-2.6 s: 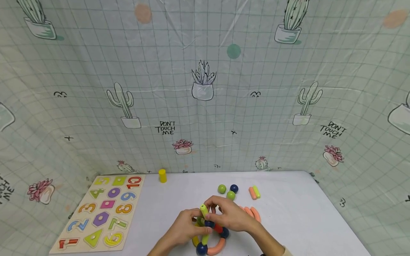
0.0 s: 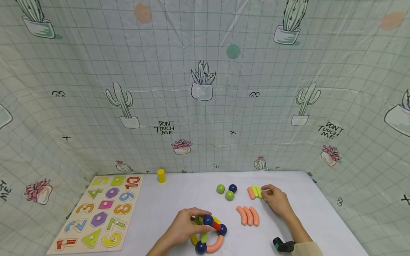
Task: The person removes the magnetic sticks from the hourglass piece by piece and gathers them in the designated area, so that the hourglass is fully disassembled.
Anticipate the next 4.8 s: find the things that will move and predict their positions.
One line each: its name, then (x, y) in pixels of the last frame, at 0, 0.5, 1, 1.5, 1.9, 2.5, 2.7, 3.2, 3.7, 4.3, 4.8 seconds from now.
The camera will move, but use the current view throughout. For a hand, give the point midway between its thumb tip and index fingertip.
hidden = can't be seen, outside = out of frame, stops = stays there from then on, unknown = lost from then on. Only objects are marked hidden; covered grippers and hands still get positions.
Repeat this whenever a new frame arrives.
right hand: (262, 190) (259, 184) (239, 191) (221, 209) (211, 218) (208, 219) (208, 219) (208, 219) (208, 218) (209, 219) (210, 212)

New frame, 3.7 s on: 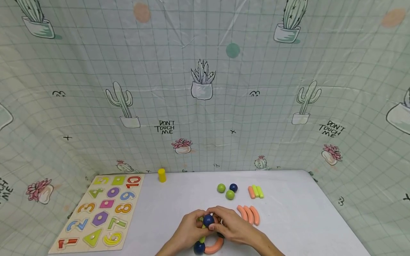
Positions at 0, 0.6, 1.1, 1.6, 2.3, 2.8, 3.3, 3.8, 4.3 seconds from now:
dark blue magnetic ball: (208, 220) (208, 221) (209, 214) (220, 199) (222, 199) (222, 195) stops
right hand: (208, 218) (209, 218) (211, 212) (220, 198) (222, 197) (223, 195) (220, 220) (217, 229) (220, 228)

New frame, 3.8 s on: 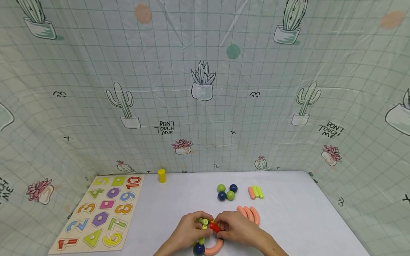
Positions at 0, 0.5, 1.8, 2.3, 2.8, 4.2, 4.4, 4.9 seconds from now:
red short magnetic stick: (215, 228) (221, 225) (262, 189) (264, 190) stops
left hand: (215, 223) (214, 223) (214, 223) (214, 224) (213, 224) (205, 220) stops
right hand: (217, 229) (220, 228) (261, 192) (268, 194) (268, 194) (200, 240) (199, 240) (200, 244)

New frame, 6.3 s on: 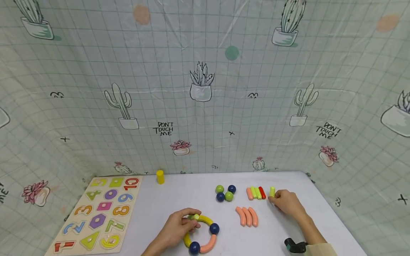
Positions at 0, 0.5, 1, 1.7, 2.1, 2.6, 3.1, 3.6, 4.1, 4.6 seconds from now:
lime green short magnetic stick: (195, 217) (193, 213) (193, 213) (193, 215) (196, 213) (205, 208) (251, 189) (275, 190) (271, 191) (270, 190)
right hand: (272, 200) (271, 197) (261, 191) (194, 216) (196, 212) (206, 206) (251, 184) (275, 185) (272, 186) (271, 184)

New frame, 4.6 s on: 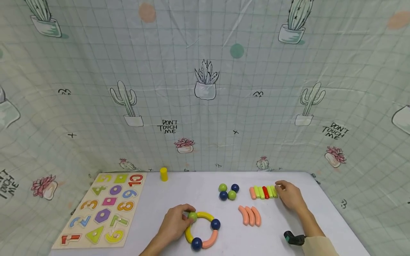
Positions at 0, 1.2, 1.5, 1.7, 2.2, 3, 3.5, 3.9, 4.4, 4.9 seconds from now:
left hand: (196, 215) (204, 241) (204, 240) (204, 240) (204, 239) (199, 240) (198, 238) stops
right hand: (275, 184) (209, 242) (207, 243) (208, 244) (211, 245) (211, 241) (205, 241) (200, 241) stops

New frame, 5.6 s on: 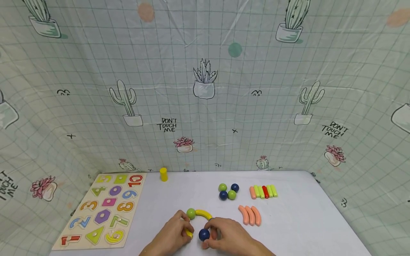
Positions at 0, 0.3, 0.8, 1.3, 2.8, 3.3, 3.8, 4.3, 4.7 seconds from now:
dark blue magnetic ball: (204, 235) (216, 214) (230, 206) (230, 205) (229, 202) stops
right hand: (206, 234) (218, 214) (231, 206) (232, 204) (233, 205) (223, 215) (213, 234) (212, 237) (213, 239)

